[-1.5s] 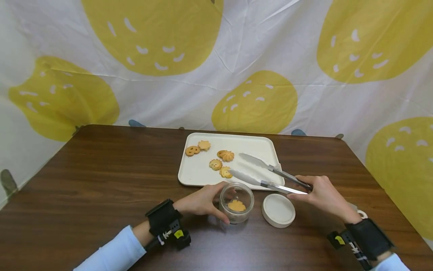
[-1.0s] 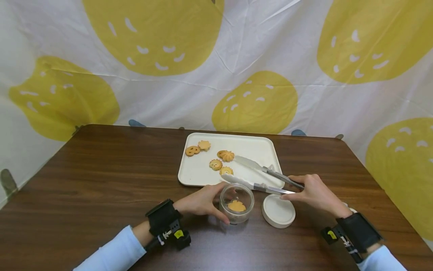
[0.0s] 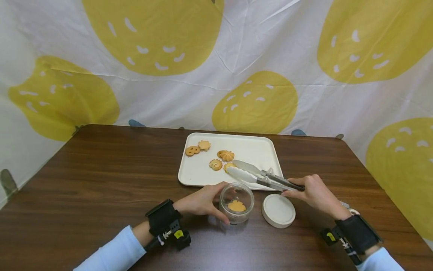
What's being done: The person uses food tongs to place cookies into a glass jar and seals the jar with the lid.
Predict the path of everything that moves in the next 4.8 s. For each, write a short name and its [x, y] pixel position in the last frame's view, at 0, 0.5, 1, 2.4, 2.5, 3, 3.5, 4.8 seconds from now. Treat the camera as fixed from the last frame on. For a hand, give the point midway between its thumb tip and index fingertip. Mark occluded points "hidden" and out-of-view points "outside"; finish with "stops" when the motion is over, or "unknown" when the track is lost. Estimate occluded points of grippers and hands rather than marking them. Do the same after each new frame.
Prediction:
metal food tongs: [266, 179] [269, 178] [276, 178] [287, 196] [288, 198] [285, 207] [284, 206] [285, 197]
pale lion-face cookie: [229, 168] [232, 166] [236, 164] [236, 179] [235, 181] [232, 192] [231, 192] [231, 204]
right hand: [275, 184] [279, 184] [286, 186] [303, 203] [302, 204] [300, 210] [299, 210] [296, 201]

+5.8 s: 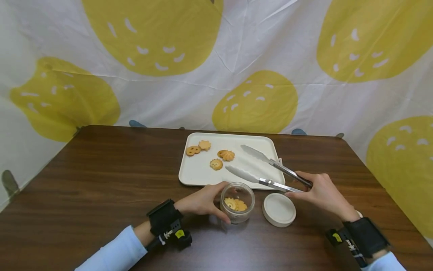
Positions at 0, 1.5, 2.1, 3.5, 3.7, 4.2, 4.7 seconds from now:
metal food tongs: [272, 174] [258, 167] [259, 167] [274, 175] [276, 178] [282, 184] [286, 194]
golden swirl cookie: [229, 155] [229, 155] [230, 155] [237, 159] [237, 161] [238, 166] [239, 176]
right hand: [281, 181] [267, 172] [268, 172] [283, 181] [286, 183] [294, 190] [300, 198]

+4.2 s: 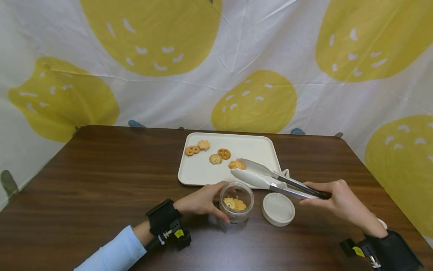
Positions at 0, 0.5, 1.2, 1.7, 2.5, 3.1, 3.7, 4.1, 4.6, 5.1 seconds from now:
metal food tongs: [281, 184] [285, 193] [285, 204] [287, 211] [285, 210] [286, 211] [283, 205] [280, 187] [272, 174] [267, 171]
golden swirl cookie: [237, 166] [238, 175] [234, 189] [235, 196] [234, 196] [242, 206] stops
right hand: [292, 189] [299, 198] [299, 206] [300, 210] [299, 210] [299, 212] [296, 207] [291, 193] [282, 181] [275, 177]

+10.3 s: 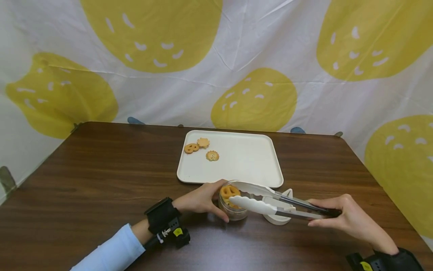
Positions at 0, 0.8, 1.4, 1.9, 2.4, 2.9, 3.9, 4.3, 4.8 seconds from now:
metal food tongs: [285, 206] [284, 206] [284, 207] [283, 208] [282, 194] [267, 172] [247, 164] [246, 164] [244, 164]
right hand: [299, 207] [298, 207] [298, 207] [297, 208] [294, 198] [280, 180] [257, 168] stops

